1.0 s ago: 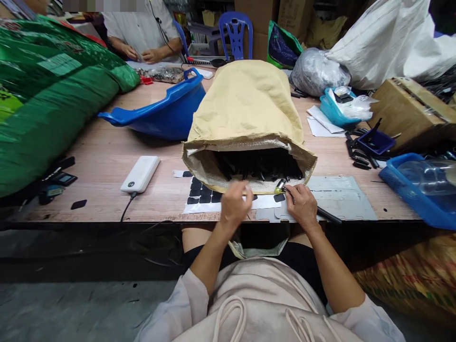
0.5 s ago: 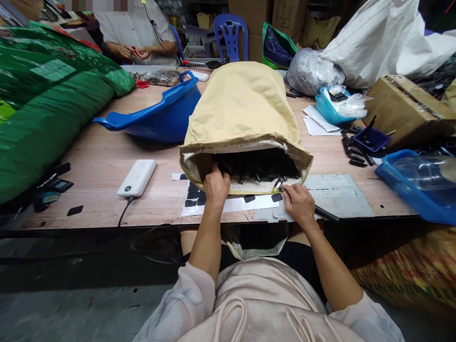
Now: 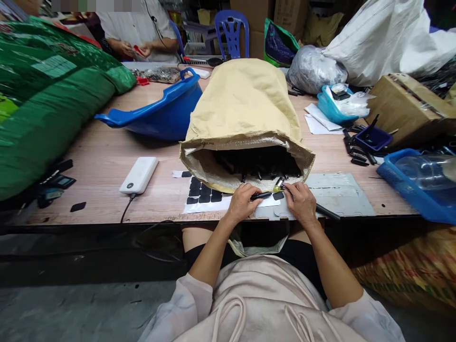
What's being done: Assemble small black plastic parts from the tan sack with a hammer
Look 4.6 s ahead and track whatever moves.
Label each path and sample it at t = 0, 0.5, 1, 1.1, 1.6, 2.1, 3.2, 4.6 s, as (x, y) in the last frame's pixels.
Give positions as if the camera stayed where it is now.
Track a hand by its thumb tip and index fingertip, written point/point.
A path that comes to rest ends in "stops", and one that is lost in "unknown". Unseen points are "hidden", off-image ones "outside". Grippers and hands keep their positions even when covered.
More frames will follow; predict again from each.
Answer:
small hammer with yellow-green tip and black handle: (283, 187) (278, 189) (268, 195) (273, 192) (282, 187) (281, 188) (282, 188) (286, 184)
left hand: (260, 198)/(261, 195) (261, 198)/(261, 193) (261, 197)/(261, 193) (261, 198)/(261, 193) (260, 198)/(261, 193) (261, 199)/(260, 195) (270, 240)/(271, 234) (264, 201)/(265, 196)
right hand: (287, 190)/(283, 184) (281, 195)/(275, 186) (272, 200)/(265, 191) (276, 198)/(269, 188) (286, 192)/(280, 183) (287, 191)/(283, 186) (286, 191)/(284, 186) (287, 190)/(281, 183)

